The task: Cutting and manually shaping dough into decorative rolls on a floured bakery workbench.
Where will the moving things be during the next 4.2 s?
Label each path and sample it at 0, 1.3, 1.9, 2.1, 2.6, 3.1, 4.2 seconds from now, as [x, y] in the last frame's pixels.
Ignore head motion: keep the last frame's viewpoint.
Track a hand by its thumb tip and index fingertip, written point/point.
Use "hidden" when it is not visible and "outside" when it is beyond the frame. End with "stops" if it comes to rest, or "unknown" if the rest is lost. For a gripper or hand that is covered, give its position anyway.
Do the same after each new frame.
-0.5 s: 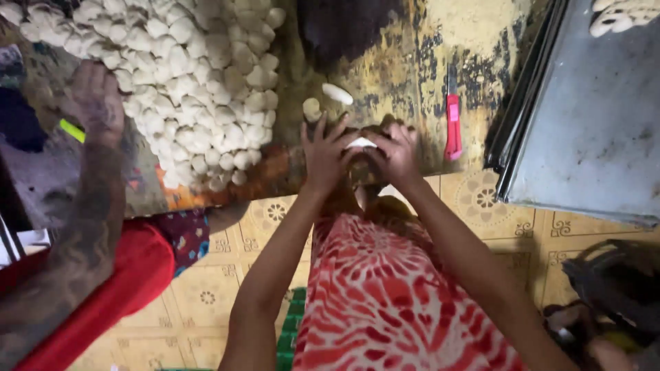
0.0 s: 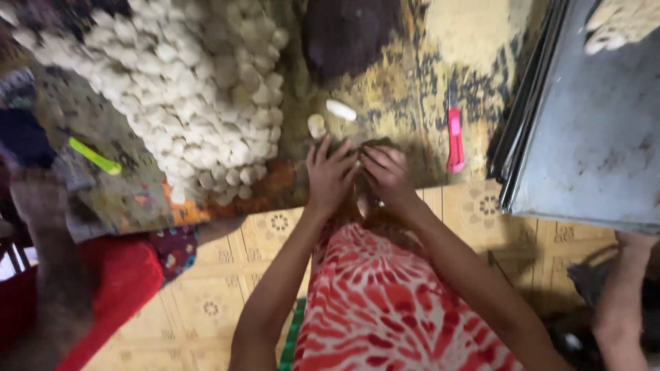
small white dough piece: [317, 126] [341, 148] [355, 144] [356, 150] [360, 156] [357, 156] [339, 122]
left hand: [360, 167]/[358, 155] [344, 154]/[339, 147] [358, 151]/[350, 141] [357, 149]/[355, 141] [355, 164]/[356, 154] [352, 159]/[350, 142] [245, 143]/[232, 135]
right hand: [360, 168]/[360, 158] [340, 96]/[345, 89] [368, 175]/[358, 154] [371, 147]/[363, 133] [357, 158]/[362, 152] [361, 162]/[363, 150] [346, 130]/[347, 125]

